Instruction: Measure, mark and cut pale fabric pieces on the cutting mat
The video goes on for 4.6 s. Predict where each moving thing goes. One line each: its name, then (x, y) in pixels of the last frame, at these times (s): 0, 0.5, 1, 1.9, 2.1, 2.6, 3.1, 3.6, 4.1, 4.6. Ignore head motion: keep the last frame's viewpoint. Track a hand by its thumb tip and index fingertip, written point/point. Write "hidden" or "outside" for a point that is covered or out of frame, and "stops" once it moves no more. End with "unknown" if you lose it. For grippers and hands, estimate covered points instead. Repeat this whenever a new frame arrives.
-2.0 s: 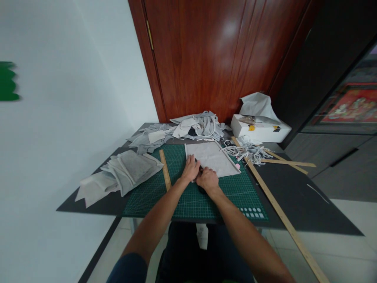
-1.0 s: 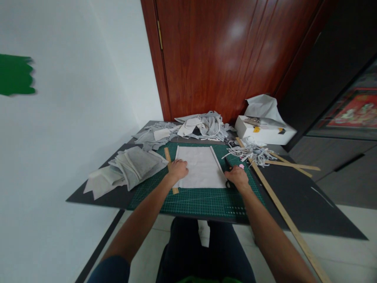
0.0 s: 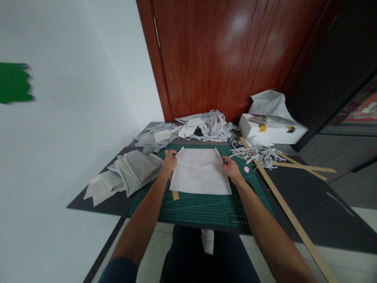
rectangular pale fabric piece: (200, 171) (202, 165) (200, 166) (208, 164) (210, 166) (206, 171) (207, 169) (207, 172) (208, 176) (208, 176)
left hand: (178, 155)/(177, 154) (177, 154)/(181, 148) (174, 153)/(177, 146) (180, 151)/(179, 155) (191, 153)/(189, 154) (210, 161)/(206, 159) (205, 157)/(202, 159) (206, 160)/(206, 161) (205, 167)/(207, 166) (206, 167)/(207, 166)

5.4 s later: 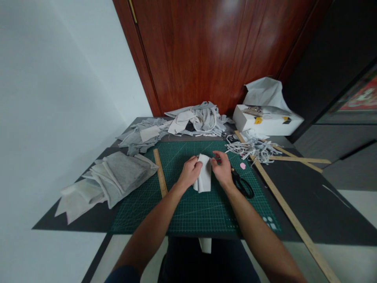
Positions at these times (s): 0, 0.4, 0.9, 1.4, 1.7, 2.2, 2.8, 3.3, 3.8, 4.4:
rectangular pale fabric piece: (204, 174) (193, 168) (198, 168) (199, 173) (184, 174) (126, 175) (119, 179) (121, 175) (111, 175) (110, 175)
left hand: (202, 163)/(201, 167) (190, 156)/(191, 156) (188, 153)/(186, 157) (188, 165)/(190, 160) (174, 167)/(174, 157) (118, 178)/(122, 165) (118, 183)/(117, 174) (143, 179)/(139, 170) (130, 183)/(131, 172) (178, 160)/(179, 153)
right hand: (212, 158)/(212, 153) (207, 161)/(209, 163) (210, 158)/(213, 157) (208, 163)/(211, 157) (199, 174)/(199, 160) (144, 167)/(142, 162) (134, 177)/(131, 170) (150, 180)/(145, 176) (165, 178)/(160, 174) (196, 167)/(190, 158)

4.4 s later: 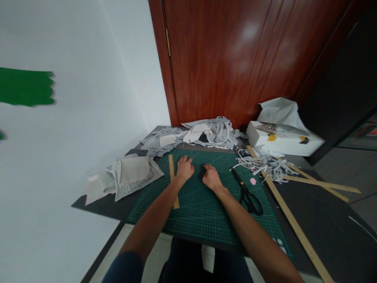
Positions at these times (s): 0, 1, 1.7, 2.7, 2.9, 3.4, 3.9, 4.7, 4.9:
long pale fabric strip: hidden (197, 137) (202, 165) (217, 168) (217, 169) (214, 178) (207, 175) (217, 173) (207, 166)
small pale grey fabric scrap: hidden hidden hidden (183, 156) (186, 156) (178, 153) (184, 149) (191, 142) (191, 142)
left hand: (190, 166)/(192, 160) (201, 159)/(203, 153) (209, 170)/(210, 169) (180, 157)/(179, 154) (191, 164)/(187, 151) (192, 169)/(189, 158) unknown
right hand: (206, 174)/(201, 165) (210, 165)/(208, 162) (215, 175)/(214, 168) (227, 166)/(227, 167) (225, 165)/(225, 164) (222, 170)/(218, 169) (216, 171)/(215, 171) (223, 164)/(218, 163) (230, 163)/(224, 162)

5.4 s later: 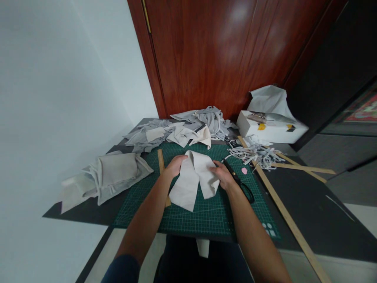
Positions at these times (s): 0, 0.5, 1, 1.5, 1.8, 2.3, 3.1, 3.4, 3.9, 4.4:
long pale fabric strip: (194, 169) (195, 174) (195, 175) (195, 176) (195, 176) (195, 176) (198, 171) (198, 170) (198, 176) hidden
left hand: (190, 157)/(191, 158) (192, 168)/(193, 156) (191, 182)/(190, 182) (197, 174)/(191, 178) (191, 175)/(189, 178) (201, 168)/(197, 174) (207, 177)/(205, 171) (202, 181)/(204, 179) (193, 169)/(192, 171) unknown
right hand: (209, 167)/(211, 160) (225, 157)/(225, 152) (209, 168)/(205, 165) (192, 179)/(194, 179) (189, 188)/(189, 188) (199, 170)/(195, 168) (238, 166)/(235, 160) (222, 173)/(216, 169) (223, 173)/(221, 171) unknown

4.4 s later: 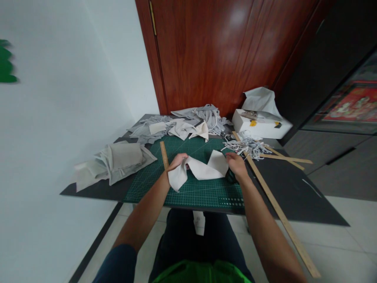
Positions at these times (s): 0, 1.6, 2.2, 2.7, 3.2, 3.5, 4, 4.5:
long pale fabric strip: hidden (189, 163) (217, 181) (221, 180) (221, 179) (221, 179) (218, 178) (216, 178)

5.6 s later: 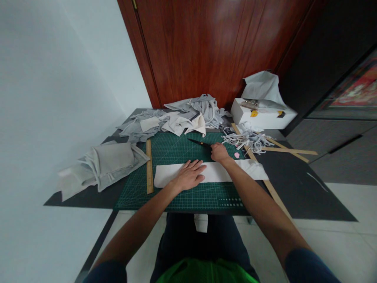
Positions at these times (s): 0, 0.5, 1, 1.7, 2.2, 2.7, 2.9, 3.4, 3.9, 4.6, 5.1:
short wooden ruler: (149, 165) (149, 165) (149, 165) (147, 168) (145, 168) (180, 166) (195, 175) (195, 178) stops
left hand: (204, 177)/(207, 167) (202, 177)/(205, 167) (177, 159)/(178, 156) (150, 160)/(146, 155) (150, 161)/(150, 154) (177, 158)/(180, 154) (193, 168)/(195, 165) (195, 171)/(198, 166) (197, 175)/(199, 166) stops
right hand: (212, 153)/(211, 150) (227, 152)/(224, 149) (226, 156)/(223, 153) (214, 161)/(210, 158) (210, 173)/(204, 170) (203, 182)/(198, 180) (208, 180)/(200, 178) (211, 178)/(204, 176) (211, 180)/(206, 174) stops

